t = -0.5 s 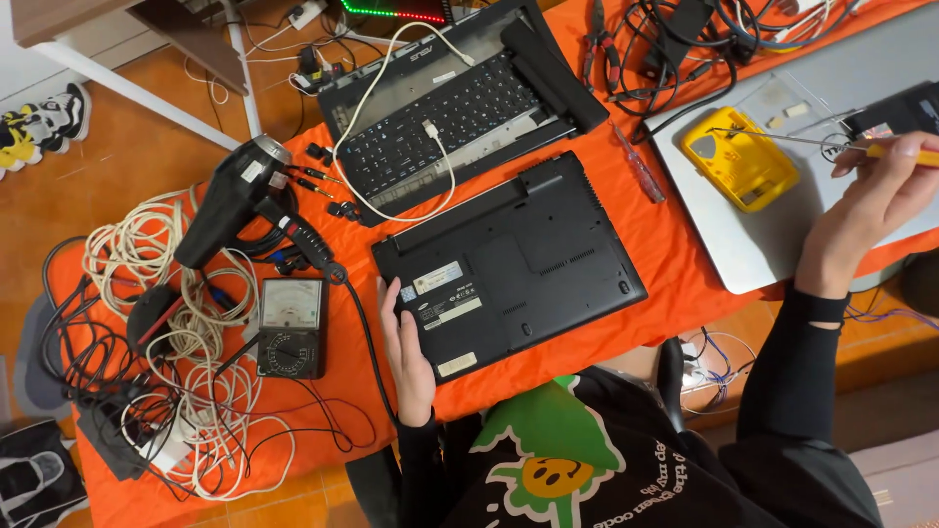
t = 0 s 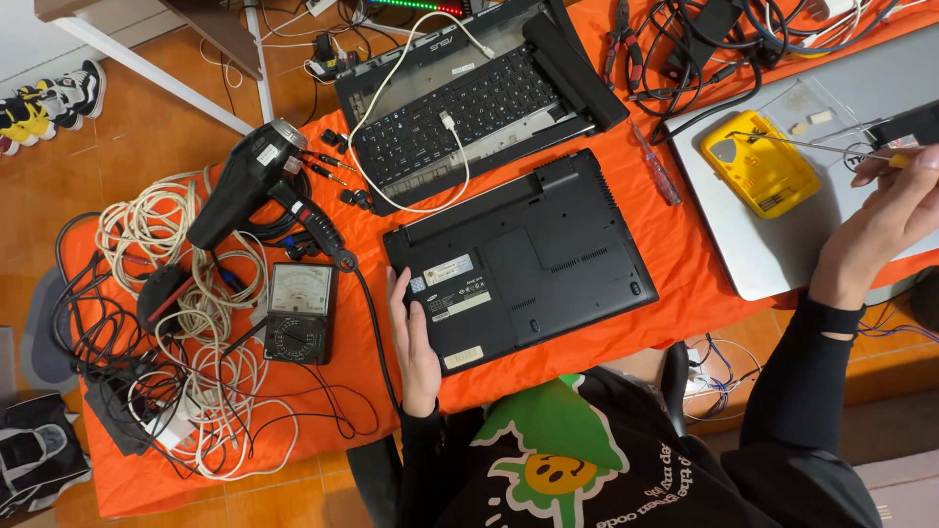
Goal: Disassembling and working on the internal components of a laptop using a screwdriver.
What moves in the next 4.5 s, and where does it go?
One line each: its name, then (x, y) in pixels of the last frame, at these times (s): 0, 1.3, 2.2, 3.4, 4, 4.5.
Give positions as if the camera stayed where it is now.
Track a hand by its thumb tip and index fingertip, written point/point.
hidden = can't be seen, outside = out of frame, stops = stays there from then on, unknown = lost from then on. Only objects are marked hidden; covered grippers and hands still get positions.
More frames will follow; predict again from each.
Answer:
long screwdriver with yellow and red handle: (874, 157) (877, 159) (893, 151) (872, 100) (679, 112) (531, 129)
left hand: (412, 304)/(409, 270) (417, 300)/(410, 266) (415, 305)/(402, 273) (421, 279)/(406, 258) (427, 285)/(400, 255) (443, 293)/(407, 257)
right hand: (926, 171)/(878, 180) (934, 160)/(914, 163) outside/(897, 169) outside/(910, 130) (734, 100)/(716, 105) (560, 101)/(555, 116)

